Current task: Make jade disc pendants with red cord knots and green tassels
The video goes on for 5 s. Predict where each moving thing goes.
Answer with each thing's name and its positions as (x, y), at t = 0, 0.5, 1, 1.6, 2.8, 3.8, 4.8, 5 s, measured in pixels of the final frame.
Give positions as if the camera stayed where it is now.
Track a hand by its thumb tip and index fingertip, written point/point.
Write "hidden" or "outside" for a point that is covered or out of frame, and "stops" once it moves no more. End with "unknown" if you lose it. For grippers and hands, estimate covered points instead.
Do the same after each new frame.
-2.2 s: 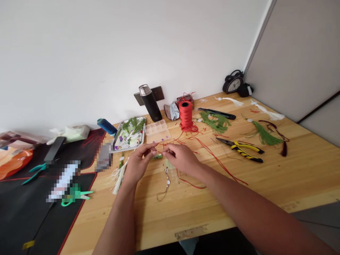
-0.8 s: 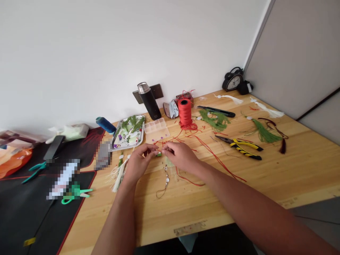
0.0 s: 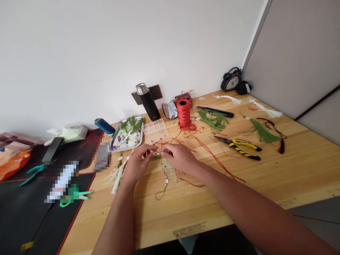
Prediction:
green lighter: (157, 156) (157, 156) (157, 156) (157, 156) (157, 156) (157, 156) (154, 157) (150, 150)

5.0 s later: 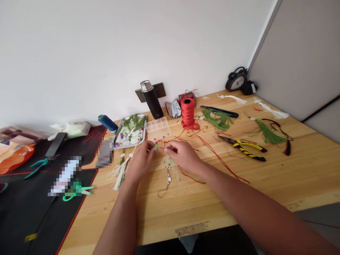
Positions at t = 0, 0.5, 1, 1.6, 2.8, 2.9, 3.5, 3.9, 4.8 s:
green lighter: (154, 147) (155, 147) (157, 155) (158, 155) (159, 155) (158, 155) (158, 156) (158, 156) hidden
left hand: (157, 148)/(155, 147) (159, 145)/(162, 149) (159, 143)/(160, 159) (160, 148)/(158, 159) (161, 150)/(160, 158) (161, 150)/(160, 158) (161, 150)/(160, 159) (162, 151)/(161, 159) (161, 152)/(163, 152)

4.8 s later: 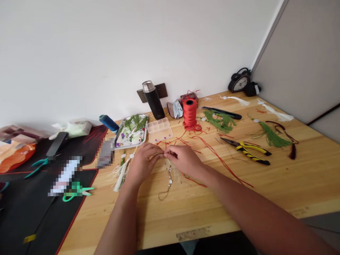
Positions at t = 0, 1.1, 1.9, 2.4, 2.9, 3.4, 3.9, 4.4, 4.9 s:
red cord length: (164, 152) (163, 153) (166, 140) (165, 140) (164, 148) (164, 151) (168, 141) stops
jade disc pendant with beaded loop: (170, 164) (170, 164) (170, 164) (170, 164) (170, 164) (170, 164) (170, 164) (173, 160) (169, 157)
left hand: (163, 154)/(165, 153) (161, 153)/(163, 154) (146, 143)/(144, 156) (156, 147)/(156, 143) (163, 151)/(165, 148) (161, 151)/(163, 154) (170, 160)/(171, 152) (173, 163)/(173, 156) (169, 156)/(168, 151)
right hand: (166, 154)/(164, 157) (165, 155)/(163, 158) (173, 140)/(172, 143) (173, 140)/(172, 143) (167, 150)/(167, 155) (166, 152)/(166, 157) (171, 142)/(171, 145) stops

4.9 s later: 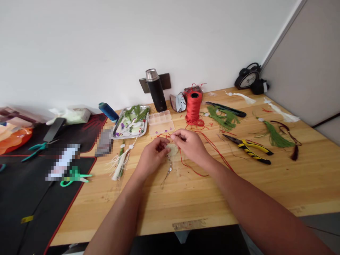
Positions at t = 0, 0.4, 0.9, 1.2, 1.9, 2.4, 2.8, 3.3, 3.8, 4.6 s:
red cord length: (169, 135) (172, 136) (171, 135) (171, 135) (172, 135) (169, 135) (166, 141) (164, 145) (164, 146) (166, 139)
jade disc pendant with beaded loop: (172, 149) (165, 143) (160, 140) (159, 141) (158, 140) (151, 139) (144, 137) (142, 138) (144, 137) (141, 134)
left hand: (170, 149)/(169, 144) (164, 141)/(162, 137) (161, 139)/(157, 136) (161, 139)/(157, 136) (162, 139)/(157, 136) (157, 137)/(153, 134) (153, 137)/(149, 134) (152, 137)/(148, 134) (152, 136)/(148, 133) (150, 134)/(145, 131)
right hand: (172, 136)/(171, 139) (172, 136)/(171, 139) (171, 136)/(171, 138) (171, 135)/(171, 138) (170, 136)/(170, 138) (170, 136)/(170, 138) (166, 142)/(166, 144) (161, 148)/(162, 146) (161, 149)/(162, 150) (164, 142)/(165, 146)

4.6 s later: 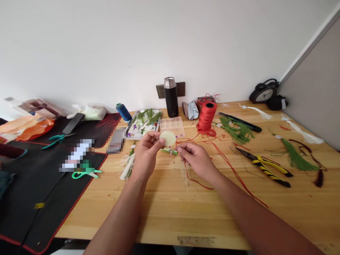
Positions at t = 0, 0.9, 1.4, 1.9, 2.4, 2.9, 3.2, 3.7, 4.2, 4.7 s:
jade disc pendant with beaded loop: (168, 139) (170, 144) (174, 147) stops
left hand: (165, 139)/(160, 135) (170, 142)/(168, 135) (174, 145)/(174, 141) (173, 144)/(171, 144) (174, 145)/(172, 145) (174, 146)/(173, 146) (174, 145)/(173, 146) (175, 146)/(173, 146) (176, 145)/(171, 139) (178, 146)/(172, 141)
right hand: (177, 148)/(176, 151) (181, 144)/(179, 137) (180, 147)/(177, 140) (182, 143)/(179, 141) (179, 148)/(179, 150) (180, 148)/(180, 152) (179, 148)/(179, 151) (180, 149)/(180, 152) (183, 149)/(184, 151) (182, 149)/(185, 152)

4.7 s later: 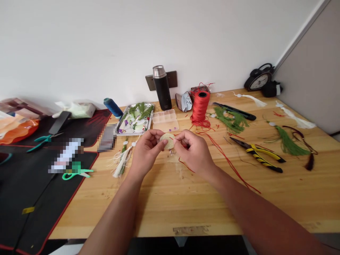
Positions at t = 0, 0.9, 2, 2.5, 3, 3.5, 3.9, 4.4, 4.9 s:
left hand: (169, 140)/(163, 135) (171, 142)/(165, 136) (170, 143)/(168, 138) (170, 144)/(169, 140) (171, 144)/(170, 140) (170, 144)/(171, 141) (171, 145)/(172, 142) (171, 145)/(173, 143) (169, 143)/(170, 141)

